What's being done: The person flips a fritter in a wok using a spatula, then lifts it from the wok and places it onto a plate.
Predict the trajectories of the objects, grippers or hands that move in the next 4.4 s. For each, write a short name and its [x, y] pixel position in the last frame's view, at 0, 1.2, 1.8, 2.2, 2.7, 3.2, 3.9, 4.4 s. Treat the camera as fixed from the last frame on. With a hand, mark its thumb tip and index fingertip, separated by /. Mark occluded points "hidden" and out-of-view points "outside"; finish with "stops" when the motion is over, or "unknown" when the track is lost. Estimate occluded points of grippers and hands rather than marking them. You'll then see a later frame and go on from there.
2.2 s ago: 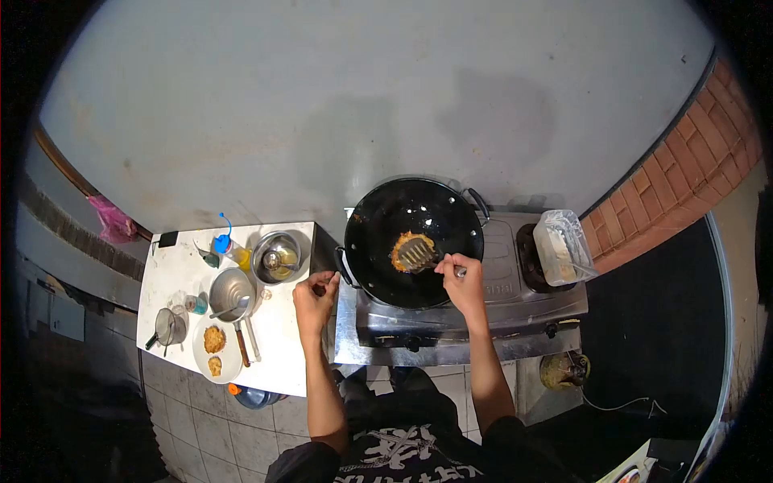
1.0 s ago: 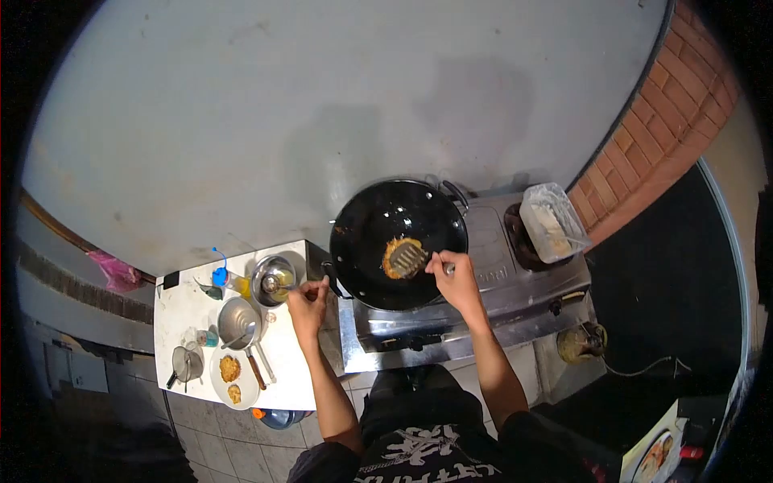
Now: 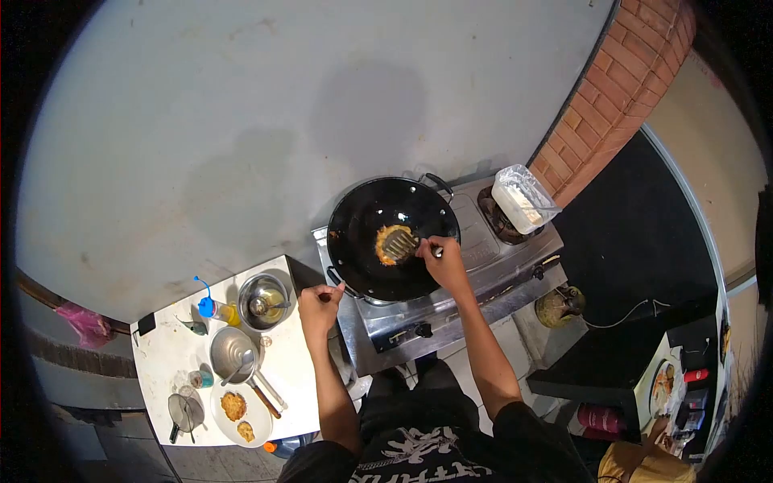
black slotted spatula: [406, 246] [401, 253] [409, 254] [412, 251] [415, 240] [410, 243] [432, 238] [413, 247]
right hand: [425, 240]/[425, 248] [426, 245]/[424, 256] [427, 244]/[427, 254] [427, 236]/[429, 247] [427, 230]/[432, 241] [422, 236]/[423, 245] [444, 225]/[446, 235] [429, 242]/[429, 251]

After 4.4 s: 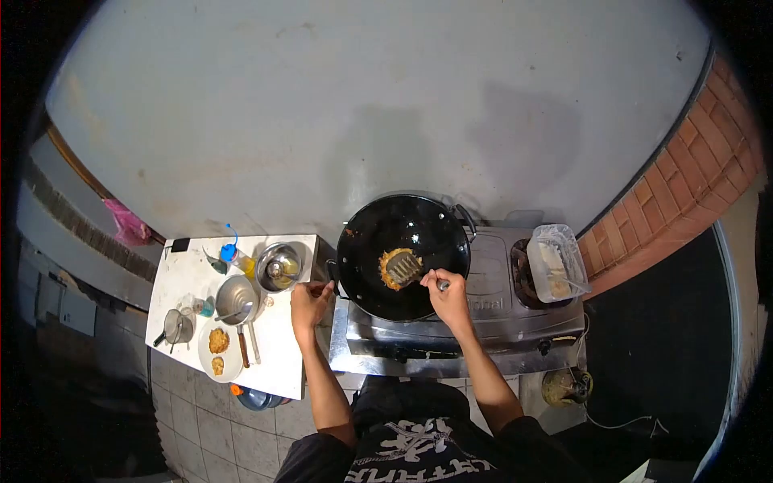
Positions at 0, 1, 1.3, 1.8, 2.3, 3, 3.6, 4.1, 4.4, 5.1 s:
right hand: [428, 273]/[426, 282] [419, 285]/[414, 289] [417, 279]/[413, 286] [420, 285]/[417, 290] [423, 281]/[417, 291] [424, 285]/[418, 296] [421, 279]/[416, 291] stops

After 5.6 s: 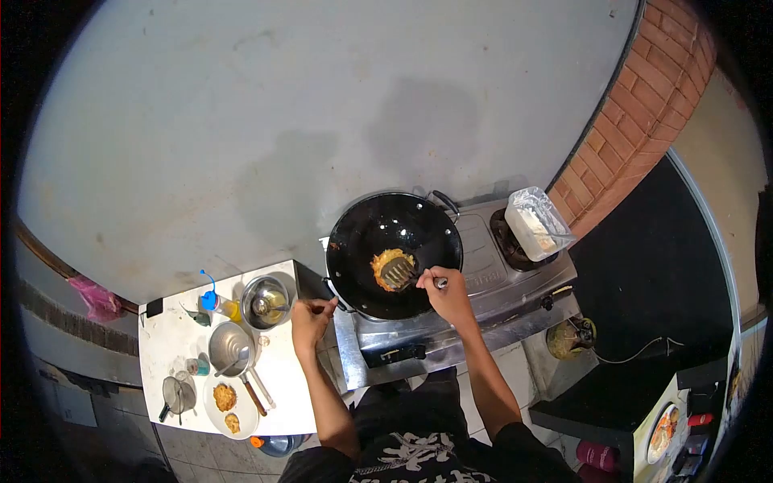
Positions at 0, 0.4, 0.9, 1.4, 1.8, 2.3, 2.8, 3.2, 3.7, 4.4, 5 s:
black slotted spatula: [405, 275] [407, 275] [406, 276] [404, 274] [397, 278] [404, 277] [402, 275] [418, 262] [399, 274] [408, 258] [425, 266]
right hand: [425, 273]/[423, 282] [425, 274]/[423, 284] [421, 273]/[420, 282] [425, 271]/[422, 280] [422, 269]/[417, 281] [427, 267]/[424, 281] [423, 269]/[422, 280] [439, 251]/[437, 266] [422, 269]/[419, 281] [445, 248]/[436, 264] [432, 245]/[440, 253]

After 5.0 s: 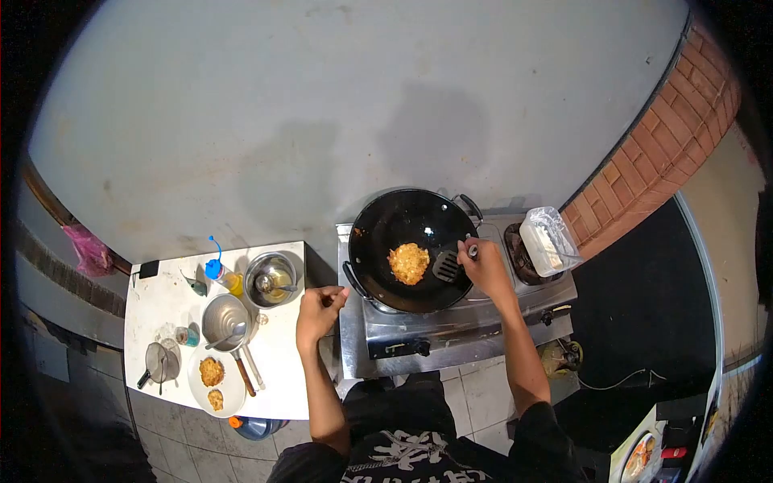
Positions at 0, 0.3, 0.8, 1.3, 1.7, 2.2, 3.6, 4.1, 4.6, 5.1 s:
black slotted spatula: [449, 263] [446, 266] [429, 260] [437, 258] [452, 248] [468, 252] [444, 259] stops
right hand: [460, 244]/[466, 253] [461, 244]/[465, 254] [451, 252]/[447, 266] [453, 261]/[454, 270] [467, 247]/[473, 256] [463, 234]/[470, 242] [452, 251]/[463, 263] stops

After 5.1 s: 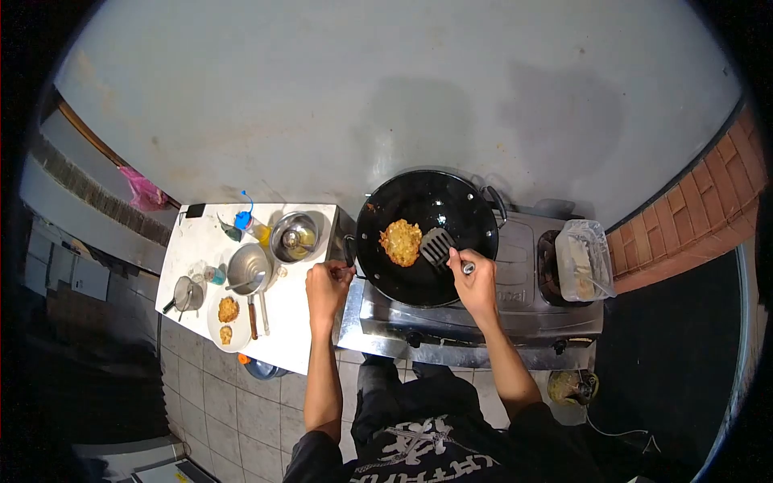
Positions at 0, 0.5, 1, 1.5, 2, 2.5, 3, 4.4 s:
black slotted spatula: [442, 251] [445, 254] [451, 260] [434, 261] [436, 253] [435, 253] [433, 253] [429, 260]
large golden fritter: [401, 242] [404, 246] [414, 247] [400, 243] [399, 225] [396, 225] [396, 227] [381, 247]
right hand: [452, 251]/[459, 265] [451, 252]/[463, 264] [454, 252]/[469, 263] [440, 231]/[451, 254] [449, 247]/[452, 262] [448, 248]/[450, 262] [445, 247]/[449, 259] [460, 243]/[458, 264]

